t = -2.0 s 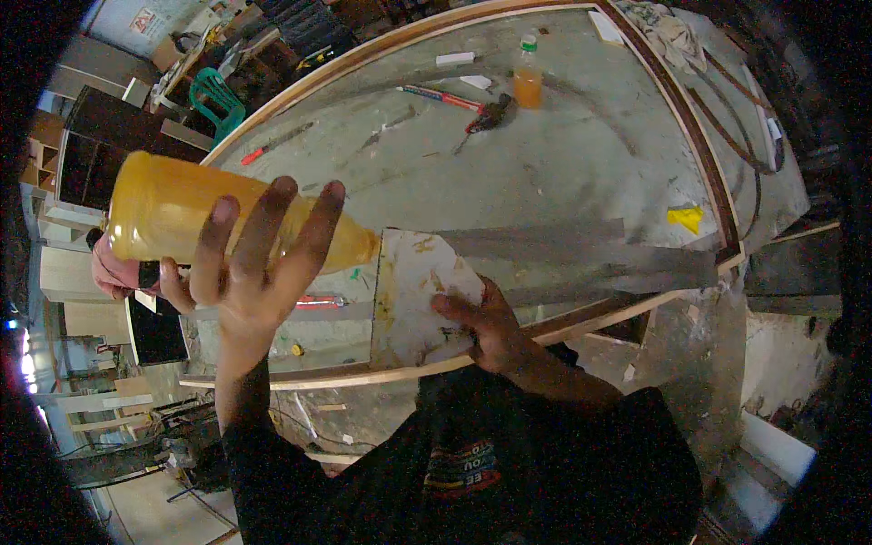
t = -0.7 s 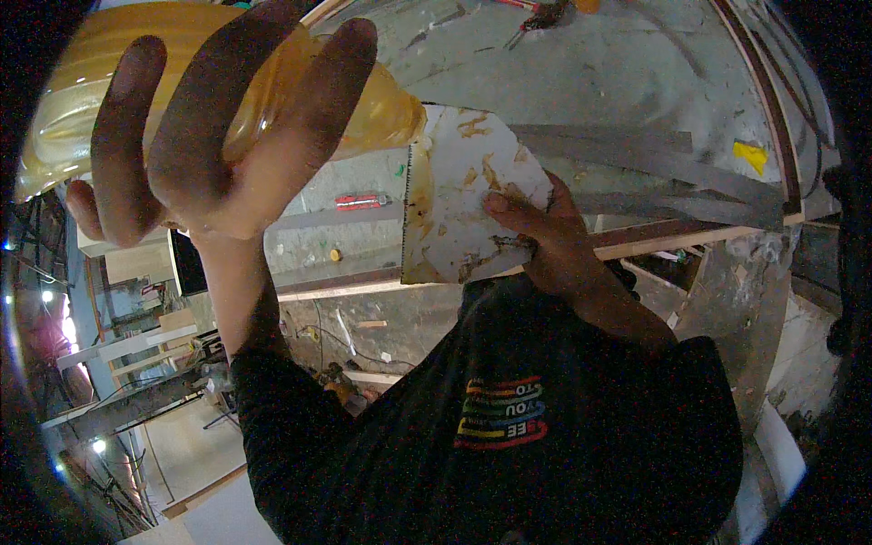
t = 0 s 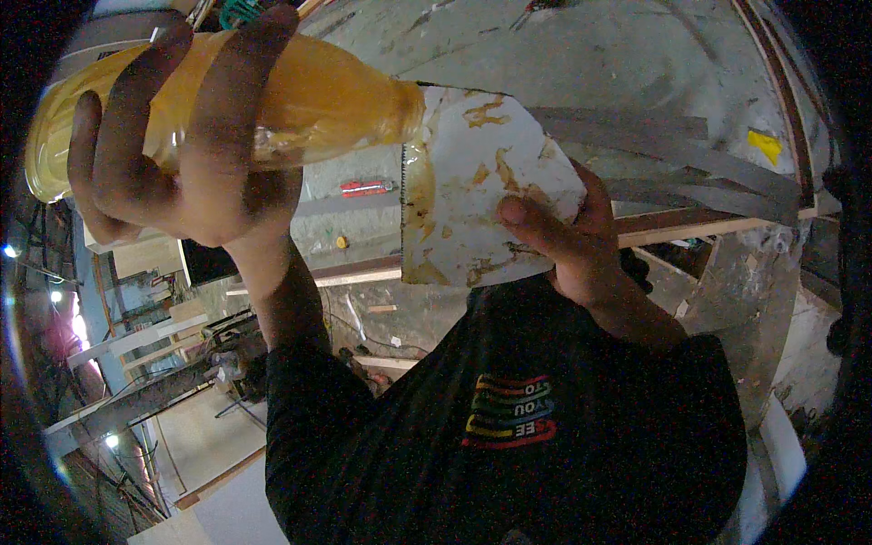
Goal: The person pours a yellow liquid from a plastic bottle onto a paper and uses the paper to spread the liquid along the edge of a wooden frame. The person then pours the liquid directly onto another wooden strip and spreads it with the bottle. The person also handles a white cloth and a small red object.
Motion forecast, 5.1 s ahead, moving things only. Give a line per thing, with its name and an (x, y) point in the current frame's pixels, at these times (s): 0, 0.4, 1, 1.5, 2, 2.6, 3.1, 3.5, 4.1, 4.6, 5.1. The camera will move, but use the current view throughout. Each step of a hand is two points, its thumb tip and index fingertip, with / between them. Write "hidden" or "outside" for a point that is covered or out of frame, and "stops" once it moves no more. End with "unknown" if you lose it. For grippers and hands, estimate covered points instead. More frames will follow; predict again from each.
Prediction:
plastic bottle of yellow glue: (232, 109) (257, 108) (263, 109) (261, 113) (281, 118) (337, 195) (306, 220) (278, 241) (329, 224) stops
white glue-stained spreader card: (480, 185) (478, 184) (472, 185) (469, 187) (478, 182) (501, 142) (502, 143) (521, 151) (556, 210) (519, 268) (495, 255)
left hand: (322, 78)/(250, 47) (314, 69)/(226, 46) (305, 68)/(211, 67) (302, 68)/(244, 58) (343, 83)/(272, 60) (363, 164)/(321, 158) (311, 217)/(297, 204) (296, 229)/(272, 234) (343, 214)/(330, 214) (402, 264)/(376, 260) (400, 266)/(376, 254)
right hand: (499, 209)/(489, 170) (492, 222)/(488, 160) (483, 220)/(478, 165) (482, 219)/(477, 159) (487, 216)/(481, 155) (517, 148)/(518, 126) (543, 138)/(523, 114) (536, 161)/(541, 130) (559, 215)/(552, 206) (553, 270)/(516, 267) (525, 253)/(498, 248)

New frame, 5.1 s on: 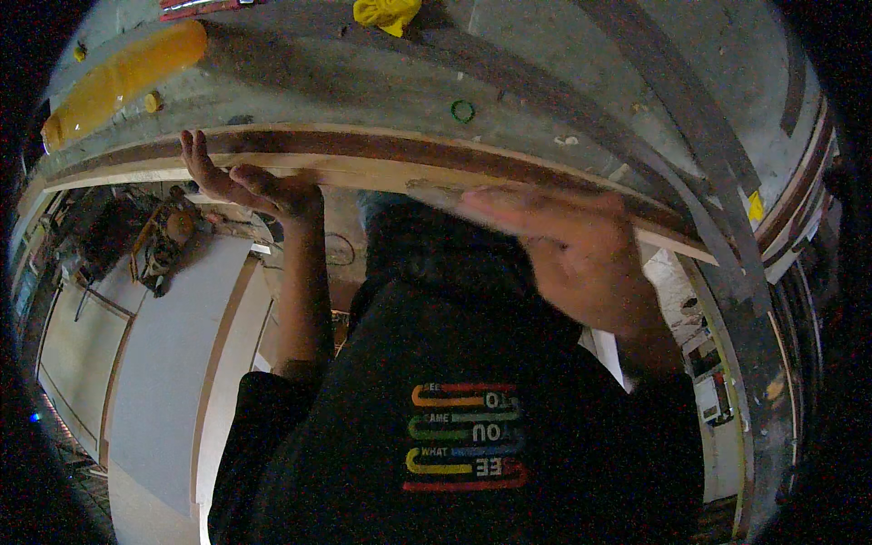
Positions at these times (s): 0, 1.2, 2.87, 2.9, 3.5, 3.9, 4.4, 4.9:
white glue-stained spreader card: (456, 202) (611, 230) (625, 228) (626, 227) (624, 209) (553, 174) (636, 192) (630, 202)
left hand: (241, 170)/(197, 137) (225, 173)/(209, 132) (224, 175)/(194, 137) (224, 174)/(195, 136) (240, 181)/(216, 141) (261, 173)/(207, 133) (267, 177)/(225, 128) (241, 177)/(210, 136)
right hand: (515, 220)/(471, 198) (647, 264)/(617, 233) (646, 235)/(631, 222) (650, 238)/(635, 225) (639, 218)/(623, 201) (580, 192)/(573, 162) (653, 210)/(659, 176) (644, 202)/(643, 170)

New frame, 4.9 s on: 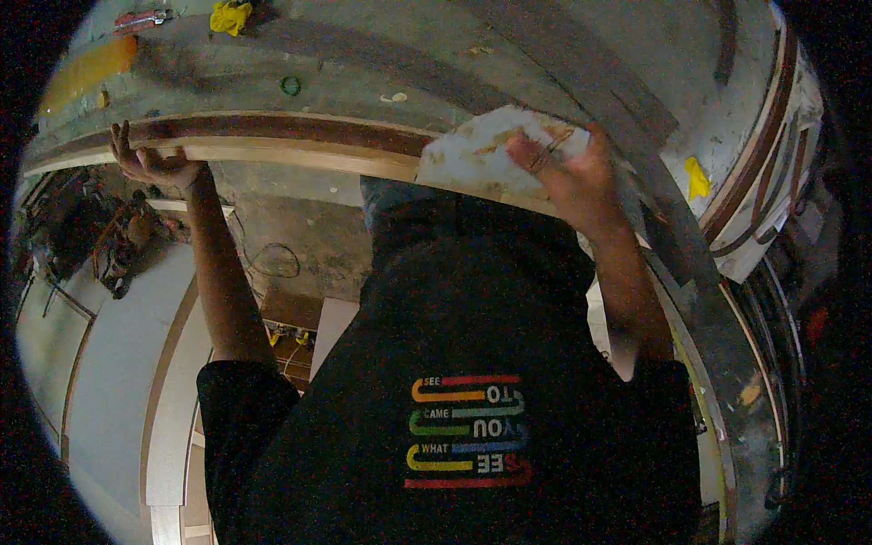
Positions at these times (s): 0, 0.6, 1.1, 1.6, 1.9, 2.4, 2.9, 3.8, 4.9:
white glue-stained spreader card: (493, 157) (582, 170) (645, 241) (655, 256) (647, 212) (692, 157) (675, 171) (619, 111) (749, 157)
long gray laminate strips: (409, 57) (409, 57) (487, 48) (457, 5) stops
left hand: (148, 151)/(135, 120) (147, 126)/(130, 107) (485, 33)/(553, 5) outside (99, 166)/(91, 173) (126, 80)/(76, 119) unknown
right hand: (504, 151)/(512, 123) (603, 168)/(604, 148) (666, 261)/(679, 238) (679, 274)/(677, 257) (674, 233)/(674, 218) (709, 187)/(699, 177) (700, 206)/(690, 174) (654, 139)/(623, 78) (765, 208)/(742, 111)

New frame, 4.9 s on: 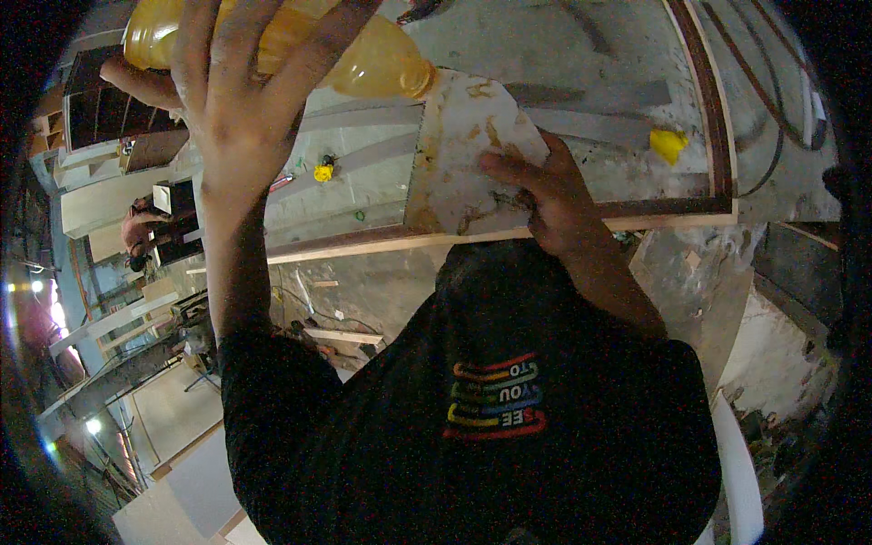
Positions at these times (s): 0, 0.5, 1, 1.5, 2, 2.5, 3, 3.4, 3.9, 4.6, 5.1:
plastic bottle of yellow glue: (293, 41) (258, 29) (309, 16) (314, 14) (297, 27) (268, 42) (274, 40) (296, 57) (295, 82) (306, 150) (324, 157)
white glue-stained spreader card: (470, 154) (453, 152) (481, 151) (477, 153) (469, 156) (454, 158) (448, 158) (446, 161) (459, 138) (480, 110) (473, 121)
left hand: (285, 46)/(349, 4) (255, 46)/outside (302, 33)/outside (298, 25)/outside (300, 28)/outside (256, 32)/outside (256, 27)/outside (278, 43)/(242, 0) (285, 67)/(248, 51) (305, 143)/(279, 124) (333, 152)/(300, 133)
right hand: (486, 165)/(481, 129) (471, 159)/(479, 125) (495, 155)/(494, 123) (488, 162)/(486, 124) (476, 166)/(481, 123) (461, 170)/(475, 121) (452, 171)/(470, 120) (459, 175)/(462, 135) (464, 153)/(469, 120) (492, 114)/(487, 95) (492, 124)/(487, 100)

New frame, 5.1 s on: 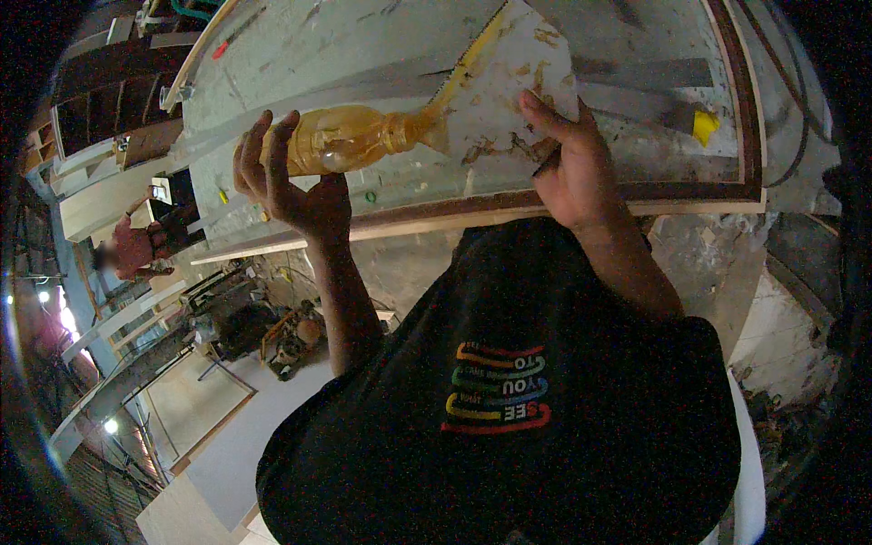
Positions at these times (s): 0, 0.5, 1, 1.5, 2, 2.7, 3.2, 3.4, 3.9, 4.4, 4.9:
plastic bottle of yellow glue: (327, 142) (357, 145) (260, 189) (284, 182) (282, 193) (280, 208) stops
white glue-stained spreader card: (504, 93) (512, 99) (587, 114) (580, 134) (529, 184) (516, 185) (511, 183) (501, 191) (502, 194) (555, 202) (629, 209)
left hand: (337, 133)/(296, 115) (358, 147)/(341, 124) (277, 186)/(249, 186) (300, 175)/(279, 172) (305, 181)/(291, 182) (302, 194)/(288, 196) (306, 258)/(306, 254) (335, 251)/(334, 238) (331, 257)/(338, 228) (325, 267)/(332, 240) (329, 261)/(337, 241)
right hand: (529, 98)/(518, 68) (531, 111)/(529, 73) (611, 117)/(603, 88) (589, 136)/(590, 120) (543, 183)/(537, 163) (526, 181)/(521, 165) (522, 178)/(515, 168) (511, 188)/(508, 182) (515, 193)/(509, 186) (562, 200)/(555, 196) (640, 205)/(630, 198)

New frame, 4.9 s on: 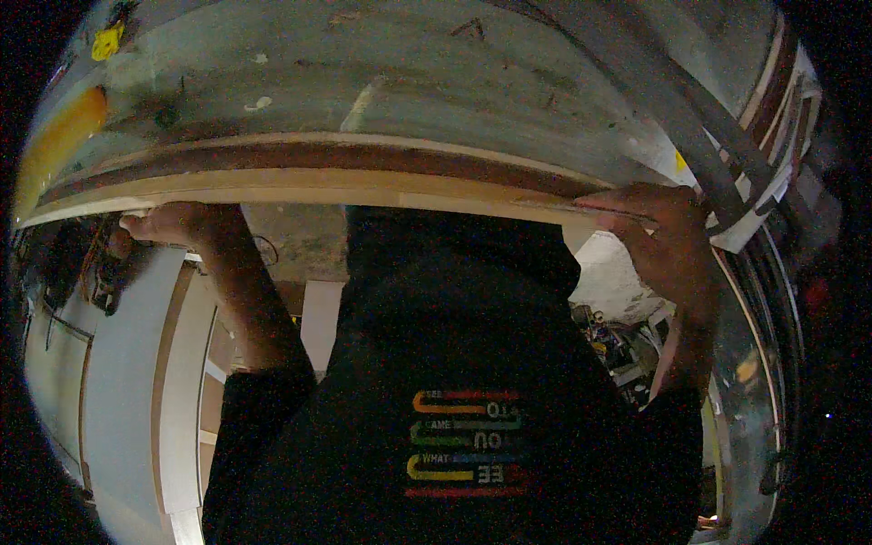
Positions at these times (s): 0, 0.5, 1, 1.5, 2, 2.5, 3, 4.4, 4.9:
white glue-stained spreader card: (583, 210) (629, 233) (620, 223) (616, 209) (650, 233) (595, 206) (578, 195) (371, 141) (465, 132)
left hand: (127, 209)/(137, 165) (123, 202)/(139, 157) (122, 199)/(139, 154) (123, 197)/(138, 155) (120, 201)/(138, 161) (125, 198)/(147, 153) (143, 179)/(152, 141) (160, 215)/(163, 176) (133, 202)/(144, 156)
right hand: (602, 215)/(588, 196) (643, 236)/(631, 221) (630, 225)/(615, 210) (632, 212)/(619, 200) (665, 238)/(655, 219) (620, 216)/(610, 199) (605, 195)/(601, 180) (397, 143)/(386, 97) (504, 127)/(500, 64)

